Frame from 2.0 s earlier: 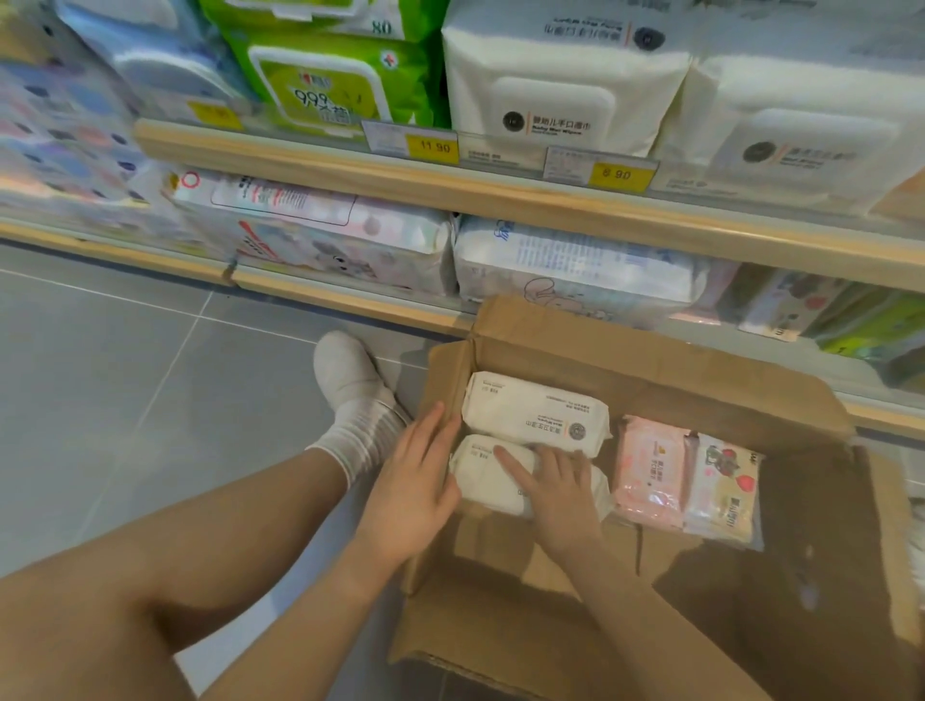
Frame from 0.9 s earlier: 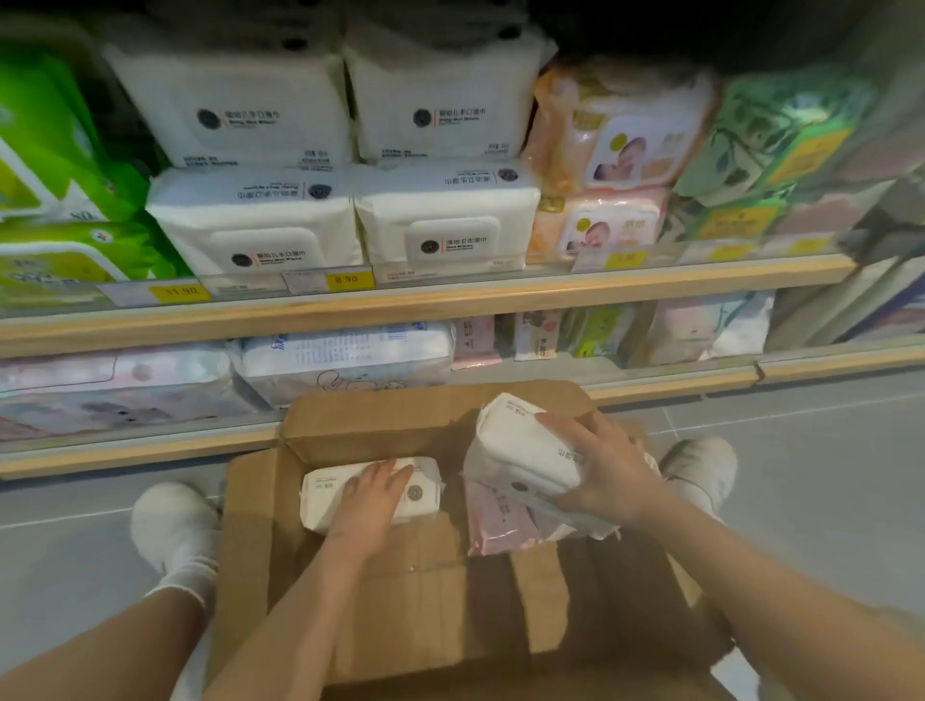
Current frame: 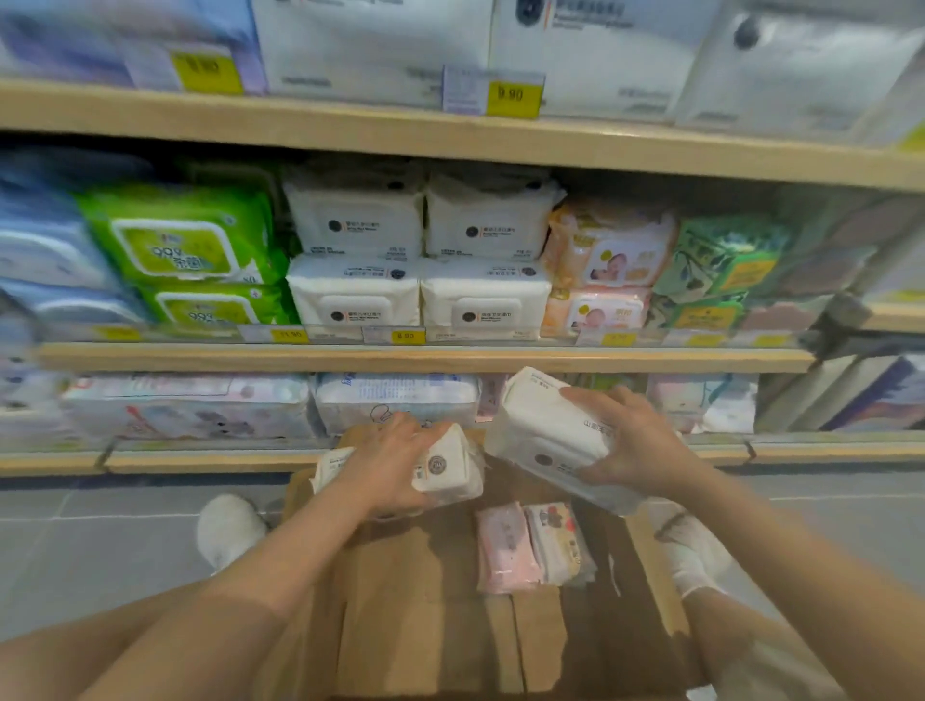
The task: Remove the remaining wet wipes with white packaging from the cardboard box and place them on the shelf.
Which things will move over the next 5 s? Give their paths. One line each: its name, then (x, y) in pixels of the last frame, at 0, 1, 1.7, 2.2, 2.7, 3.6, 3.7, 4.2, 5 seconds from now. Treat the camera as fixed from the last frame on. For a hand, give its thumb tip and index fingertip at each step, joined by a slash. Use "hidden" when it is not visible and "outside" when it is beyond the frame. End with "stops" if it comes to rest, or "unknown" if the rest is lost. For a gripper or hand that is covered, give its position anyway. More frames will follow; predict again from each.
large white wet wipes pack: (561, 439) (322, 238) (336, 235) (336, 235) (336, 235) (336, 237) (334, 241) (333, 240) (325, 252)
large white wet wipes pack: (402, 471) (218, 403) (389, 440) (486, 401) (475, 405) (485, 251) stops
left hand: (445, 496)/(447, 413) (243, 407)/(235, 327) (413, 468)/(409, 366) (421, 440)/(395, 349) (452, 410)/(415, 361) (386, 261)/(390, 201) (388, 265)/(391, 201) (378, 257)/(372, 212) (422, 288)/(420, 241)
right hand: (578, 474)/(564, 386) (351, 246)/(318, 192) (408, 474)/(408, 378) (537, 446)/(528, 378) (510, 431)/(543, 298) (481, 260)/(448, 201) (481, 254)/(455, 201) (494, 267)/(467, 202) (488, 251)/(475, 208)

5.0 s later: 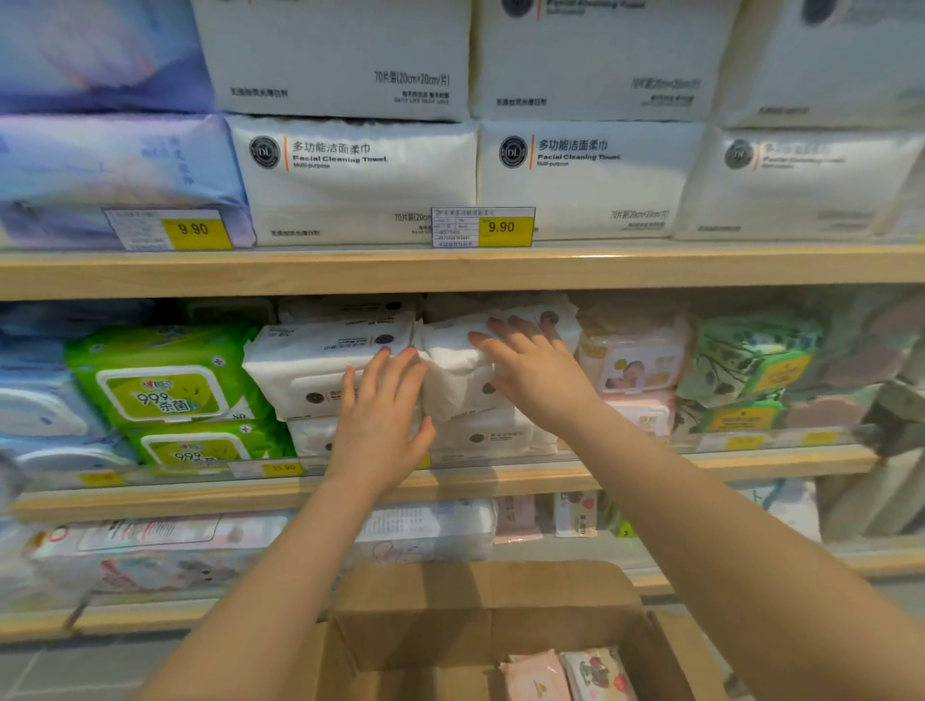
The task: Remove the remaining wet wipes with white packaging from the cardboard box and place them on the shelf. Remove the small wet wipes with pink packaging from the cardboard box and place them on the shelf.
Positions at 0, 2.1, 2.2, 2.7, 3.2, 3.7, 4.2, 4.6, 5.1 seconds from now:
large white wet wipes pack: (491, 354) (496, 412) stops
small pink wipes pack: (536, 678) outside outside (451, 649) (448, 667) (465, 613) (456, 615) (459, 614) (492, 595)
small pink wipes pack: hidden outside outside outside outside (564, 570) (523, 519) stops
left hand: (424, 421)/(420, 370) outside/(444, 700) outside/(442, 680) (449, 649)/(448, 626) (438, 659)/(438, 646) (454, 583)/(454, 589) (446, 576)/(443, 585) (443, 578)/(443, 585) (458, 567)/(469, 583)
right hand: (494, 374)/(476, 331) outside/(563, 655) outside/(566, 656) outside/(550, 688) outside (585, 590)/(580, 579) (543, 520)/(542, 521) (537, 534)/(542, 517) (512, 597)/(512, 591)

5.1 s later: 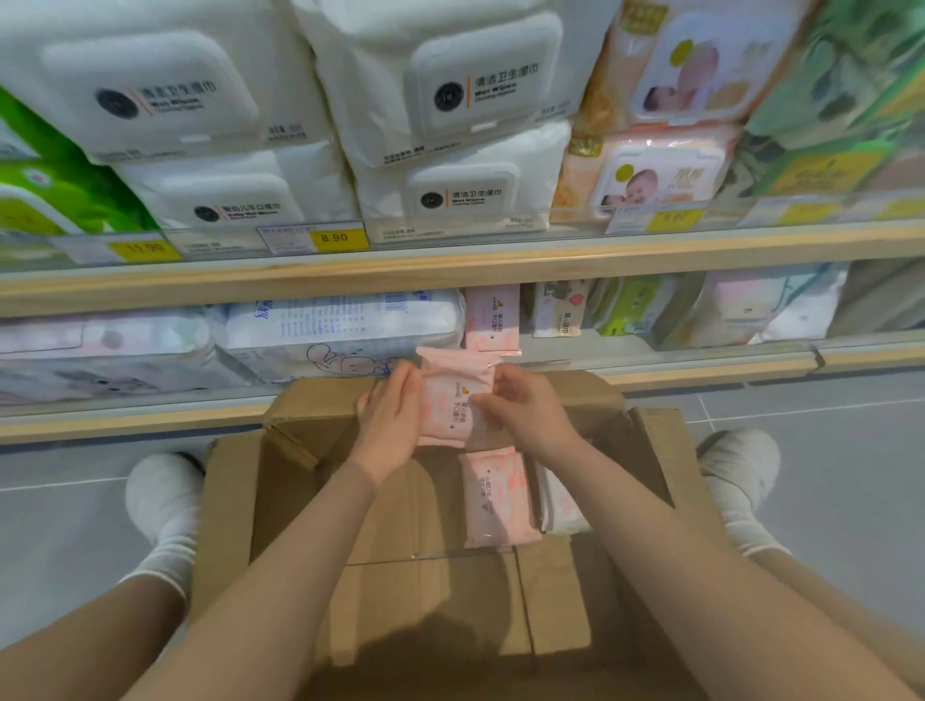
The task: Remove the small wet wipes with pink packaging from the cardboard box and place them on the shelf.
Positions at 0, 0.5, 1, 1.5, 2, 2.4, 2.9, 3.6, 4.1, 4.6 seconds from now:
small pink wipes pack: (455, 397) (498, 319) (490, 326) (490, 326) (490, 326) (490, 326) (490, 326) (490, 326) hidden hidden
small pink wipes pack: (497, 497) (497, 497) (497, 497) (497, 497) (510, 490) (386, 516) (388, 494) (440, 389) (429, 386) (429, 386)
small pink wipes pack: hidden hidden hidden hidden hidden (501, 491) (489, 501) (587, 384) (494, 311) (490, 294)
left hand: (412, 370)/(427, 386) (421, 404)/(419, 398) (419, 405)/(416, 398) (481, 522)/(469, 493) (499, 513)/(478, 497) (390, 540)/(370, 519) (391, 523)/(377, 498) (434, 389)/(429, 379) (413, 386)/(411, 377) (418, 385)/(418, 380)
right hand: (478, 401)/(478, 395) (521, 313)/(521, 318) (525, 336)/(530, 313) (578, 522)/(574, 492) (586, 532)/(580, 496) (506, 521)/(510, 483) (487, 510)/(517, 472) (586, 382)/(581, 365) (516, 317)/(515, 320) (514, 333)/(523, 317)

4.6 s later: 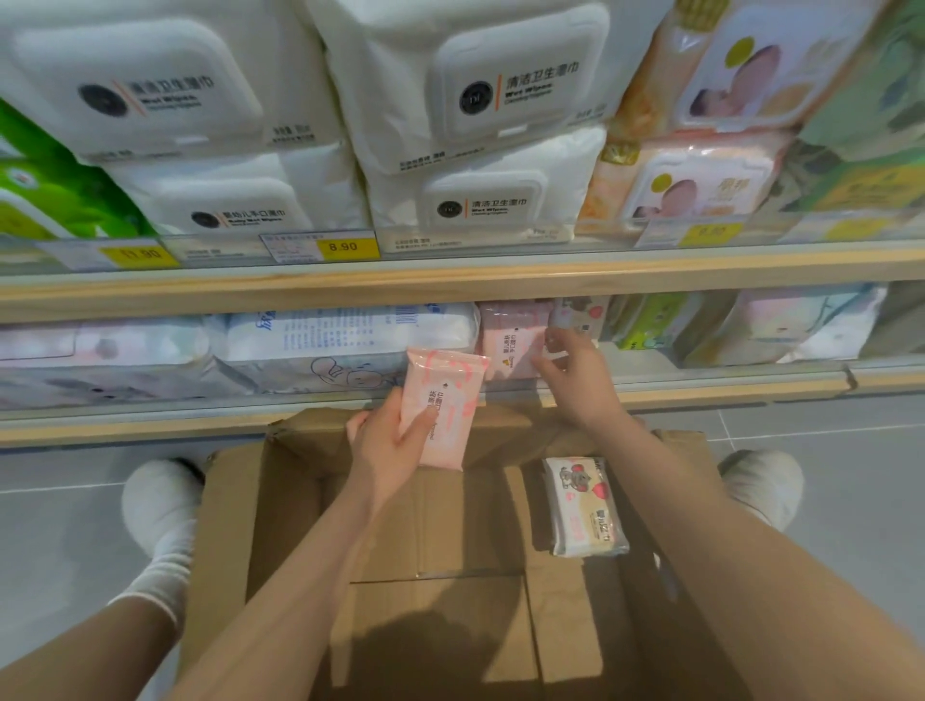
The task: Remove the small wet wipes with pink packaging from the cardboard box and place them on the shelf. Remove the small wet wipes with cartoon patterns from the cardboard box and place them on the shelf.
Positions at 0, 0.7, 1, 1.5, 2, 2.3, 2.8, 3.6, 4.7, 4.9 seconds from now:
small pink wipes pack: (441, 408) (518, 349) (510, 344) (510, 336) stops
small cream cartoon wipes pack: (584, 506) (584, 506) (584, 506) (584, 506) (584, 506) (581, 502) (561, 503) (444, 507) (484, 386) (485, 388)
small blue panda wipes pack: hidden hidden hidden hidden hidden hidden (629, 516) (573, 503) (597, 335) (585, 328)
left hand: (429, 405)/(428, 397) (415, 398)/(444, 421) (421, 405)/(446, 420) (447, 417)/(447, 427) (581, 524)/(567, 486) (586, 521)/(556, 499) (558, 517)/(542, 503) (439, 533)/(424, 519) (480, 411)/(472, 397) (479, 412)/(471, 393)
right hand: (532, 349)/(541, 331) (543, 342)/(547, 342) (519, 349)/(532, 346) (557, 366)/(572, 345) (682, 508)/(687, 456) (683, 502)/(685, 456) (678, 508)/(684, 458) (576, 523)/(602, 479) (609, 339)/(607, 336) (598, 329)/(610, 333)

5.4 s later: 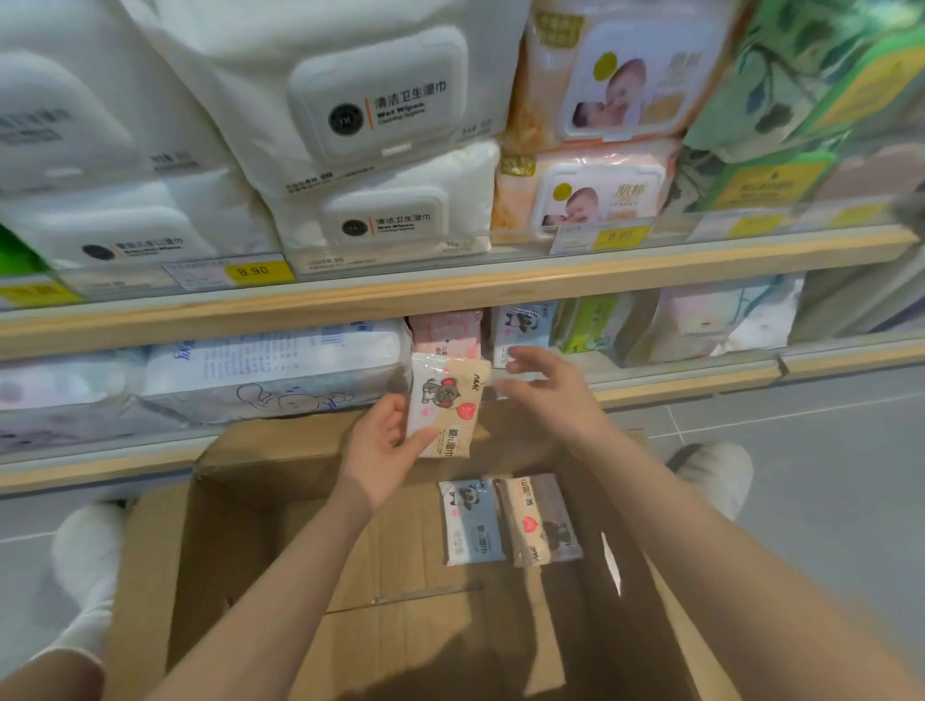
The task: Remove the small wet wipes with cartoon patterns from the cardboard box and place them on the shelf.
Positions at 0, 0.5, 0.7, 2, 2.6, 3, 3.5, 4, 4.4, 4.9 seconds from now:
small cream cartoon wipes pack: (447, 405) (537, 339) (528, 336) stops
small blue panda wipes pack: (473, 520) (473, 520) (473, 520) (473, 520) (475, 516) (475, 521) (477, 518) (455, 505) (497, 411) (509, 402)
small cream cartoon wipes pack: (538, 519) (538, 519) (538, 519) (538, 519) (531, 512) (529, 509) (527, 512) (544, 505) (634, 361) (601, 334)
left hand: (436, 430)/(427, 414) (482, 454)/(475, 416) (472, 441)/(470, 419) (455, 516)/(454, 486) (462, 526)/(448, 512) (448, 539)/(447, 523) (467, 525)/(454, 524) (445, 519)/(445, 504) (486, 418)/(486, 397) (493, 408)/(501, 388)
right hand: (492, 376)/(505, 351) (559, 344)/(556, 342) (549, 338)/(546, 336) (536, 524)/(540, 499) (543, 527)/(553, 504) (538, 529)/(551, 492) (533, 537)/(549, 499) (554, 511)/(560, 503) (654, 378)/(645, 361) (619, 338)/(616, 342)

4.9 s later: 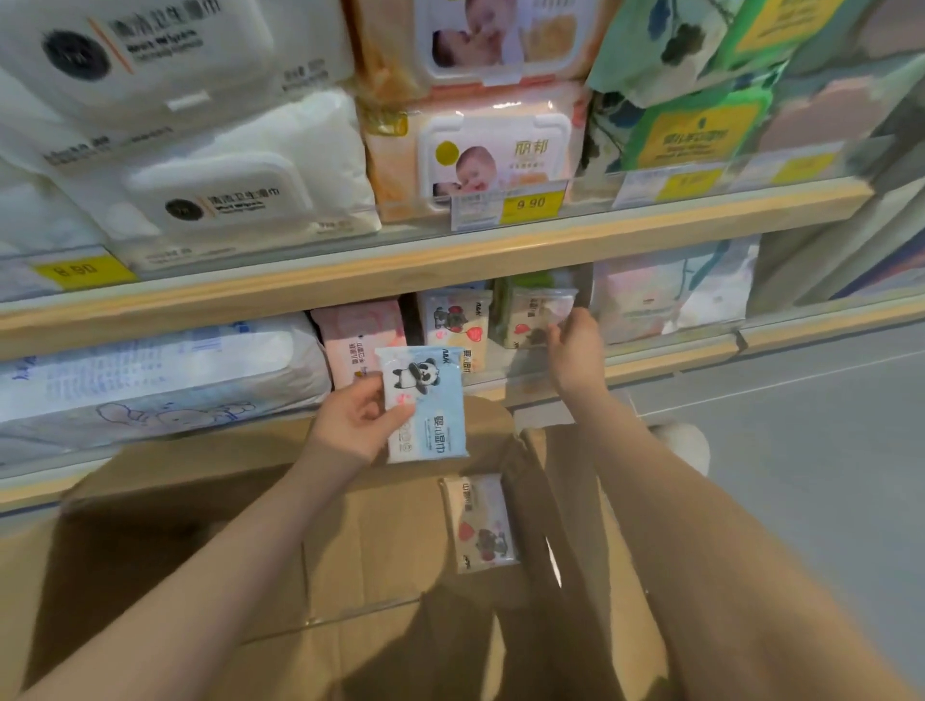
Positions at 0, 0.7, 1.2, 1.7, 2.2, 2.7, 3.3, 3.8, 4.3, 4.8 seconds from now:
small blue panda wipes pack: (423, 403) (460, 327) (459, 334) (448, 328) stops
small cream cartoon wipes pack: (480, 522) (480, 522) (480, 522) (480, 522) (480, 522) (476, 519) (323, 557) (343, 543) (357, 514) (445, 365)
small cream cartoon wipes pack: hidden hidden hidden hidden hidden hidden (462, 534) (474, 513) (453, 488) (546, 320)
left hand: (410, 410)/(415, 388) (455, 331)/(441, 335) (445, 341)/(433, 349) (438, 395)/(436, 367) (464, 552)/(451, 535) (466, 533)/(454, 515) (316, 580)/(313, 549) (335, 565)/(333, 543) (347, 543)/(346, 519) (434, 388)/(432, 351)
right hand: (557, 322)/(556, 326) (560, 373)/(567, 343) (557, 389)/(554, 348) (564, 439)/(564, 396) (551, 512)/(560, 460) (554, 506)/(559, 460) (480, 539)/(482, 492) (472, 535)/(493, 521) (487, 496)/(490, 486) (580, 327)/(575, 326)

